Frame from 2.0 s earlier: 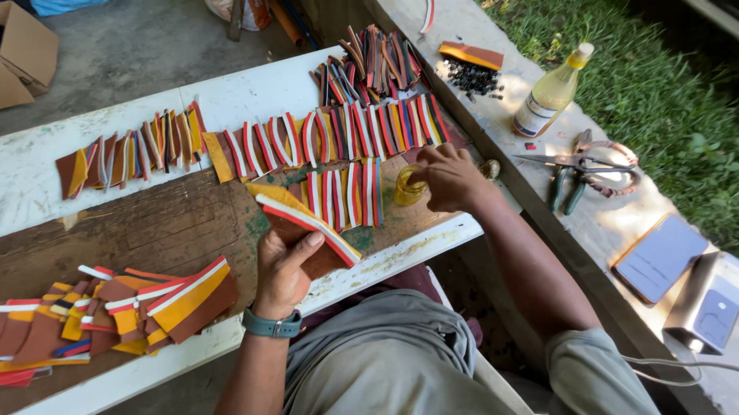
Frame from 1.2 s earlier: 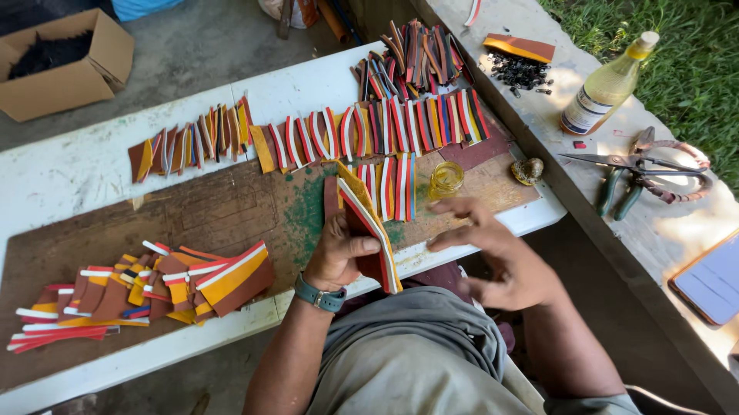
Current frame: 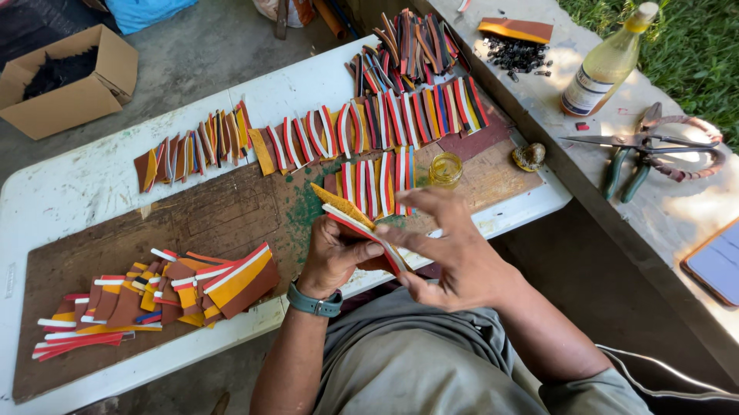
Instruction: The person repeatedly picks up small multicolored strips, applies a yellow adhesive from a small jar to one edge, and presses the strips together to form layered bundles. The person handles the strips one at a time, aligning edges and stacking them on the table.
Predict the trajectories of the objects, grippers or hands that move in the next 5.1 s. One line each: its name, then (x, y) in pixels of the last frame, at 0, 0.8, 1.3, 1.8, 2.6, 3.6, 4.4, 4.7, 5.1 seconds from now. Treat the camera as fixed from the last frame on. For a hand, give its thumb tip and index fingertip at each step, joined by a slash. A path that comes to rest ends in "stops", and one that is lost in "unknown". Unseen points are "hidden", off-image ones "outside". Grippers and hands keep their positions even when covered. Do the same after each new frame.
brown and yellow leather piece with red and white stripes: (363, 233) (356, 231) (351, 233) (341, 235) (332, 214) (340, 207) (334, 203) (331, 214) (337, 217)
left hand: (379, 250)/(376, 229) (373, 246)/(365, 229) (373, 243)/(363, 228) (359, 238)/(341, 227) (347, 233)/(349, 216) (363, 219)/(357, 203) (360, 226)/(360, 208) (354, 234)/(352, 212) (363, 241)/(361, 221)
right hand: (408, 283)/(391, 236) (405, 285)/(394, 237) (400, 285)/(386, 241) (403, 266)/(405, 232) (472, 186)/(443, 175) (395, 246)/(410, 202) (383, 246)/(396, 195) (407, 279)/(392, 244) (405, 295)/(386, 249)

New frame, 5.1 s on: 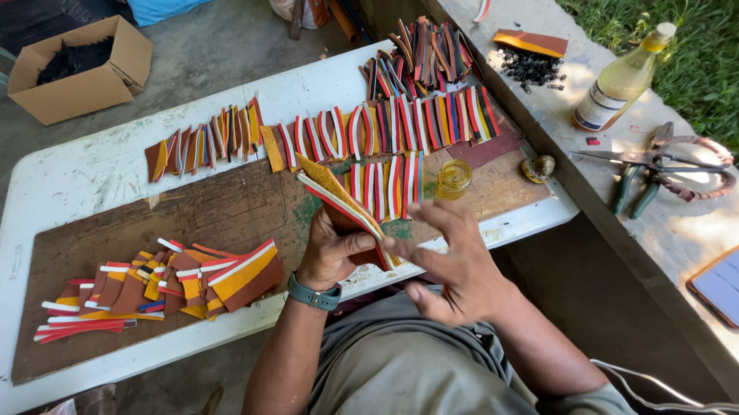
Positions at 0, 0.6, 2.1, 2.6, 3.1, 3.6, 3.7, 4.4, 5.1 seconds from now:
brown and yellow leather piece with red and white stripes: (346, 214) (346, 225) (330, 214) (341, 213) (368, 223) (359, 221) (361, 221) (353, 222) (373, 232)
left hand: (371, 239)/(370, 220) (367, 247)/(358, 222) (348, 237)/(350, 221) (361, 238)/(364, 221) (386, 250)/(389, 234) (378, 246)/(378, 229) (378, 247)/(379, 229) (371, 247)/(372, 226) (387, 261)/(394, 238)
right hand: (411, 295)/(395, 248) (408, 299)/(396, 258) (471, 199)/(458, 168) (480, 208)/(455, 182) (426, 276)/(401, 242) (422, 292)/(401, 258) (416, 291)/(395, 250) (421, 310)/(402, 269) (416, 289)/(399, 241)

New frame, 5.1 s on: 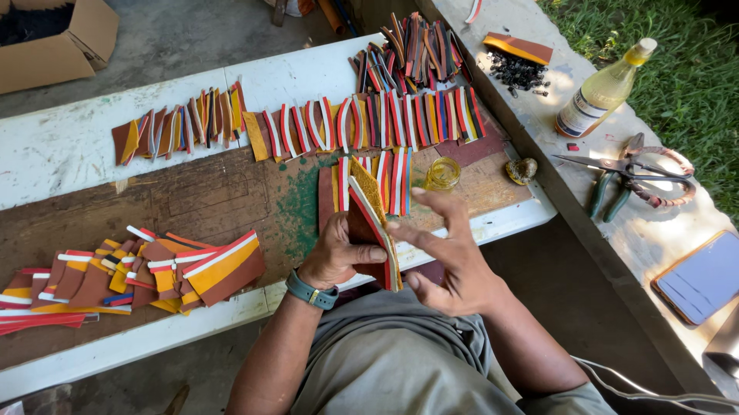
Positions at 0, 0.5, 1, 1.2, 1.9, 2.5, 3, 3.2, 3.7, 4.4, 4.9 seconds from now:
brown and yellow leather piece with red and white stripes: (372, 226) (269, 193) (325, 164) (337, 161) (367, 123) stops
brown and yellow leather piece with blue and red stripes: (126, 142) (126, 142) (126, 142) (126, 142) (126, 142) (120, 142) (129, 144) (116, 147) (288, 160) (396, 170) (388, 164)
left hand: (383, 256)/(390, 233) (310, 209)/(313, 190) (310, 194)/(308, 177) (320, 193)/(316, 178) (167, 162)/(160, 164) (148, 153)/(125, 156) (147, 173)/(140, 163) (118, 168)/(117, 162) (257, 161)/(258, 158) (386, 181)/(386, 165) (374, 168)/(372, 155)
right hand: (414, 286)/(399, 236) (463, 214)/(458, 190) (500, 190)/(501, 171) (497, 190)/(497, 171) (493, 190)/(507, 170) (489, 193)/(505, 176) (503, 197)/(524, 185) (497, 202)/(519, 190) (406, 192)/(427, 141) (395, 201)/(417, 148) (408, 200)/(439, 150)

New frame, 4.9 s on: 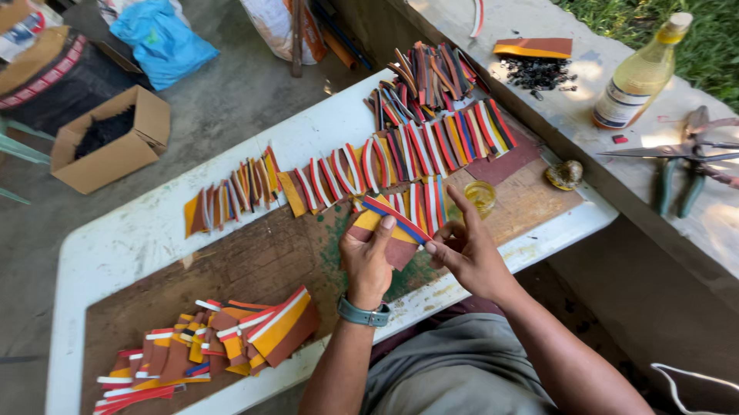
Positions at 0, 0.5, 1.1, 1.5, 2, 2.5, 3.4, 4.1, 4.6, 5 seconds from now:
brown and yellow leather piece with blue and red stripes: (390, 232) (380, 238) (384, 261) (393, 250) (410, 244) (404, 273) (402, 288) stops
left hand: (389, 219)/(385, 206) (383, 226)/(378, 212) (388, 250)/(386, 240) (394, 239)/(385, 228) (406, 237)/(397, 224) (400, 249)/(400, 235) (398, 263)/(396, 247) (399, 270)/(396, 254) stops
right hand: (429, 245)/(451, 186) (456, 241)/(460, 185) (490, 220)/(464, 208) (503, 234)/(495, 203) (429, 259)/(447, 201) (449, 284)/(444, 228) (433, 298)/(420, 255) (434, 278)/(422, 229) (431, 321)/(415, 286) (435, 296)/(424, 252)

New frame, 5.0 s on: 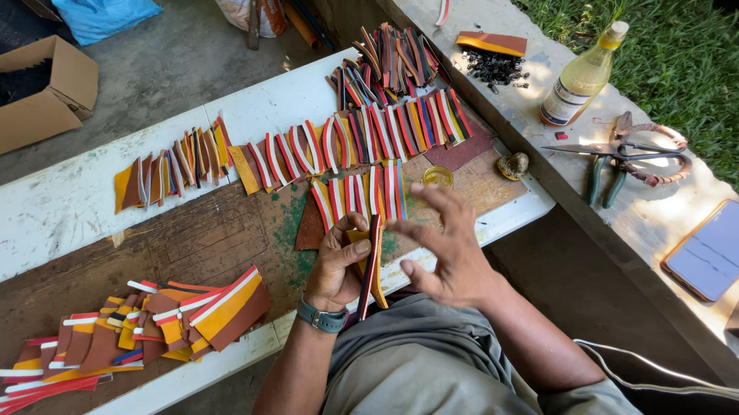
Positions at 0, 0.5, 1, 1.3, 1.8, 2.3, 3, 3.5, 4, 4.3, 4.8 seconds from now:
brown and yellow leather piece with blue and red stripes: (369, 265) (356, 250) (367, 249) (390, 256) (381, 251) (382, 252) (369, 236) (366, 228) (372, 237) (372, 240) (370, 249)
left hand: (367, 243)/(360, 229) (349, 230)/(340, 216) (360, 230)/(355, 217) (383, 235)/(380, 219) (372, 229)/(369, 213) (375, 231)/(364, 216) (360, 217)/(344, 209) (361, 213)/(341, 202) (373, 236)/(372, 216) (383, 237)/(375, 221) (375, 250)/(374, 228)
right hand: (403, 270)/(395, 228) (454, 208)/(429, 186) (457, 238)/(435, 204) (442, 272)/(413, 218) (423, 281)/(399, 238) (410, 284)/(391, 226) (403, 274)/(409, 230) (386, 251)/(413, 195) (411, 271)/(409, 212) (392, 253)/(428, 169) (422, 240)/(452, 130)

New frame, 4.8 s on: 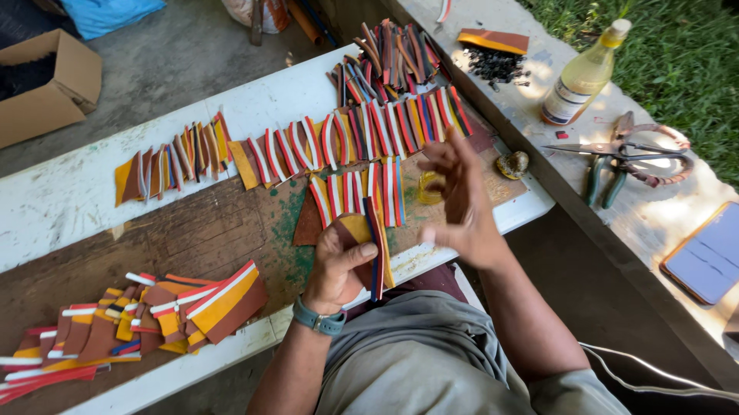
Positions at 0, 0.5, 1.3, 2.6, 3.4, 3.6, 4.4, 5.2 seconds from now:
brown and yellow leather piece with blue and red stripes: (368, 247) (372, 242) (368, 242) (362, 228) (360, 231) (358, 229) (347, 219) (367, 219)
left hand: (374, 247)/(372, 225) (371, 243)/(370, 222) (369, 241)/(365, 219) (370, 229)/(365, 205) (366, 242)/(370, 225) (363, 243)/(367, 225) (353, 233)/(354, 210) (373, 236)/(377, 218)
right hand: (419, 238)/(451, 128) (402, 301)/(390, 239) (385, 289)/(397, 220) (395, 254)/(414, 195) (391, 318)/(378, 259) (398, 316)/(382, 259) (466, 209)/(446, 181) (419, 283)/(393, 245)

